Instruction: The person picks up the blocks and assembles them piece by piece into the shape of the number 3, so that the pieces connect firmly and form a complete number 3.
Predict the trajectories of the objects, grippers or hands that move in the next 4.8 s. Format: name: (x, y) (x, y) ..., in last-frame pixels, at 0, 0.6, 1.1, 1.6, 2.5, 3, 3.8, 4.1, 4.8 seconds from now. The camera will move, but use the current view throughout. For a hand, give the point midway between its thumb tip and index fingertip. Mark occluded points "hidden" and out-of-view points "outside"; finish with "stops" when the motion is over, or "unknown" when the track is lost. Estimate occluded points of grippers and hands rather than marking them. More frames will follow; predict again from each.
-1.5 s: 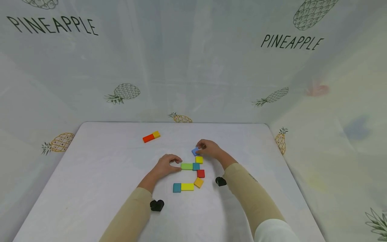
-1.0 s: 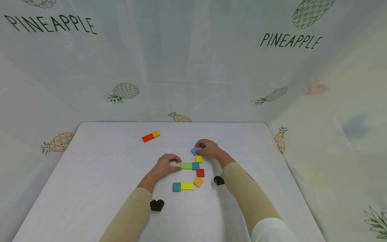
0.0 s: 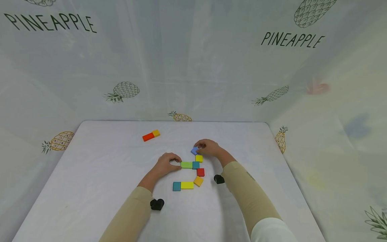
left hand: (182, 166) (182, 167) (182, 166) (182, 166) (155, 147) (144, 141) (143, 140) (143, 140) (147, 139)

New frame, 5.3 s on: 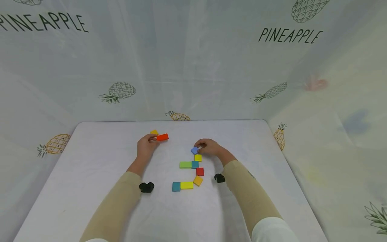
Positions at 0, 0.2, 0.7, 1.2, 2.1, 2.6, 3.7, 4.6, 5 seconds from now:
red rectangular block: (163, 137) (167, 139) (181, 143) (184, 146) stops
left hand: (157, 140) (162, 141) (175, 144) (180, 148) (181, 149) (181, 150) (159, 140) (151, 136) (151, 136)

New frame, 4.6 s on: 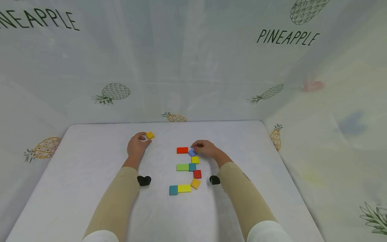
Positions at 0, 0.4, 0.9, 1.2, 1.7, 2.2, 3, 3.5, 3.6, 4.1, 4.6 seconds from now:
yellow-orange square block: (151, 135) (150, 135) (154, 137) (160, 139) (168, 144) (173, 147) stops
left hand: (146, 138) (146, 138) (150, 139) (157, 142) (164, 146) (170, 150) stops

